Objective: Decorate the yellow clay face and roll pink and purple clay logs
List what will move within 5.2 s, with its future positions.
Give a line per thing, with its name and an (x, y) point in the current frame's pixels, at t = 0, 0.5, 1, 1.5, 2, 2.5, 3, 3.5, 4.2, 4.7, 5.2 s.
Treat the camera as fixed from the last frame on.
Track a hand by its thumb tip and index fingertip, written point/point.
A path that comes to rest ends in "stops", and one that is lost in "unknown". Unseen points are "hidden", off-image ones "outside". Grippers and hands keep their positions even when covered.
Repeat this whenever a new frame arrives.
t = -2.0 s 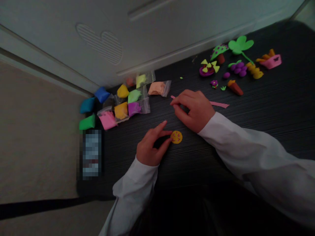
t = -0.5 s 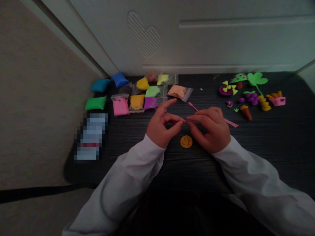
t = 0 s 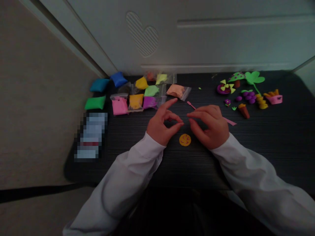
left hand: (184, 125)/(177, 99) (181, 125)/(182, 101) (176, 122)/(180, 100) (178, 133)/(182, 112) (180, 140)/(186, 118) (179, 133)/(176, 108) (180, 133)/(177, 108) (180, 133)/(177, 108) (180, 135)/(178, 108) (179, 134)/(178, 109) (181, 135)/(182, 112)
right hand: (192, 122)/(189, 117) (194, 121)/(189, 116) (195, 121)/(190, 117) (195, 119)/(190, 116) (194, 119)/(188, 117) (195, 119)/(191, 116) (192, 128)/(187, 123) (187, 128)/(185, 125) (190, 125)/(188, 123) (190, 126)/(188, 124) (190, 126)/(189, 126)

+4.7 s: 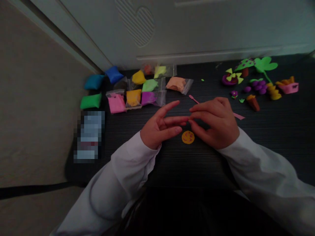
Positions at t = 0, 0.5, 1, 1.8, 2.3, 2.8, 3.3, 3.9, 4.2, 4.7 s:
left hand: (182, 131)/(179, 103) (184, 132)/(183, 106) (182, 128)/(184, 124) (181, 130)/(183, 128) (183, 136)/(185, 135) (183, 136)/(185, 135) (181, 134)/(184, 133) (179, 136)/(185, 137) stops
right hand: (193, 122)/(191, 120) (193, 122)/(192, 122) (190, 126)/(189, 125) (194, 123)/(192, 120) (197, 120)/(191, 117) stops

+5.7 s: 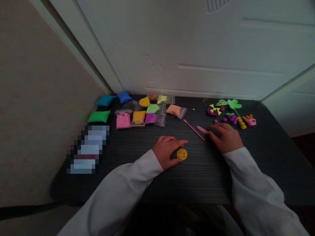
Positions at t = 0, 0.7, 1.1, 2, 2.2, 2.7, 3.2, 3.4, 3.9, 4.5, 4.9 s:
pink plastic clay knife: (204, 130) (209, 133) (214, 130) (196, 158) (196, 157) (196, 157) (194, 158) (195, 155) stops
right hand: (209, 132)/(210, 127) (214, 136)/(214, 135) (218, 135)/(218, 135) (207, 164)/(198, 158) (207, 163)/(198, 157) (206, 163)/(198, 158) (205, 164)/(197, 158) (206, 162)/(198, 156) (205, 161)/(198, 157) (203, 160)/(197, 156) (203, 159)/(196, 156)

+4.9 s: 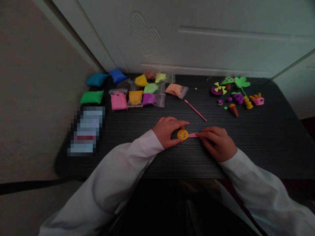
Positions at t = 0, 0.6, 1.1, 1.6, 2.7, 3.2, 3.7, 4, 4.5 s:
yellow clay smiley face: (183, 134) (182, 134) (183, 134) (183, 135) (183, 131) (181, 120) (179, 120) (179, 120) (177, 117)
pink plastic clay knife: (194, 135) (193, 136) (192, 137) (191, 136) (192, 132) (190, 121) (188, 120) (188, 120) (189, 114)
left hand: (182, 141)/(189, 124) (182, 141)/(189, 124) (182, 141)/(189, 124) (182, 141)/(189, 124) (177, 125)/(178, 114) (175, 118)/(173, 108) (175, 118)/(172, 109) (175, 118)/(171, 109) (174, 115)/(169, 106)
right hand: (203, 139)/(196, 136) (200, 140)/(193, 136) (202, 143)/(194, 139) (200, 141)/(193, 137) (201, 136)/(193, 133) (198, 125)/(192, 123) (195, 124)/(189, 122) (195, 124)/(188, 122) (199, 117)/(194, 114)

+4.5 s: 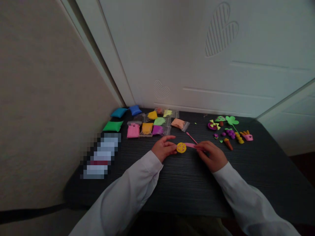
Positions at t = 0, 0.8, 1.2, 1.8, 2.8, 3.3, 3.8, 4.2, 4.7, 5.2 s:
yellow clay smiley face: (181, 147) (187, 144) (194, 141) (193, 144) (192, 145) (195, 145) (197, 145) (197, 159) (194, 146) (192, 147)
pink plastic clay knife: (191, 146) (203, 132) (204, 135) stops
left hand: (179, 146)/(175, 137) (181, 143)/(176, 135) (187, 142)/(182, 133) (188, 142)/(184, 135) (188, 143)/(187, 137) (185, 141)/(186, 137) (179, 139)/(198, 146) (182, 142)/(204, 150) (182, 142)/(189, 142) (188, 148)/(188, 148)
right hand: (200, 149)/(195, 145) (204, 137)/(202, 135) (198, 141)/(193, 142) (195, 145)/(193, 148) (194, 147)/(192, 148) (197, 145)/(195, 147) (202, 153)/(200, 147) (206, 166)/(203, 162) (200, 149)/(197, 149) (197, 148)/(196, 150)

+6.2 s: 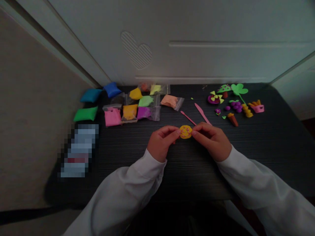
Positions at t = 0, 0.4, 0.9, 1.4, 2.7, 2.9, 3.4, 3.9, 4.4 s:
yellow clay smiley face: (186, 132) (186, 132) (186, 132) (196, 124) (247, 123) (242, 124) stops
left hand: (180, 132)/(180, 131) (181, 132)/(181, 133) (189, 138)/(183, 123) (175, 126)/(178, 122) (189, 138)/(191, 137) (180, 132)/(184, 131) (152, 119)/(154, 113) (145, 125)/(142, 110) (145, 130)/(148, 113)
right hand: (192, 133)/(190, 135) (193, 131)/(191, 133) (194, 130)/(192, 132) (205, 121)/(203, 125) (253, 114)/(248, 116) (202, 132)/(201, 128) (172, 138)/(172, 137) (170, 136)/(172, 132) (167, 127)/(168, 118)

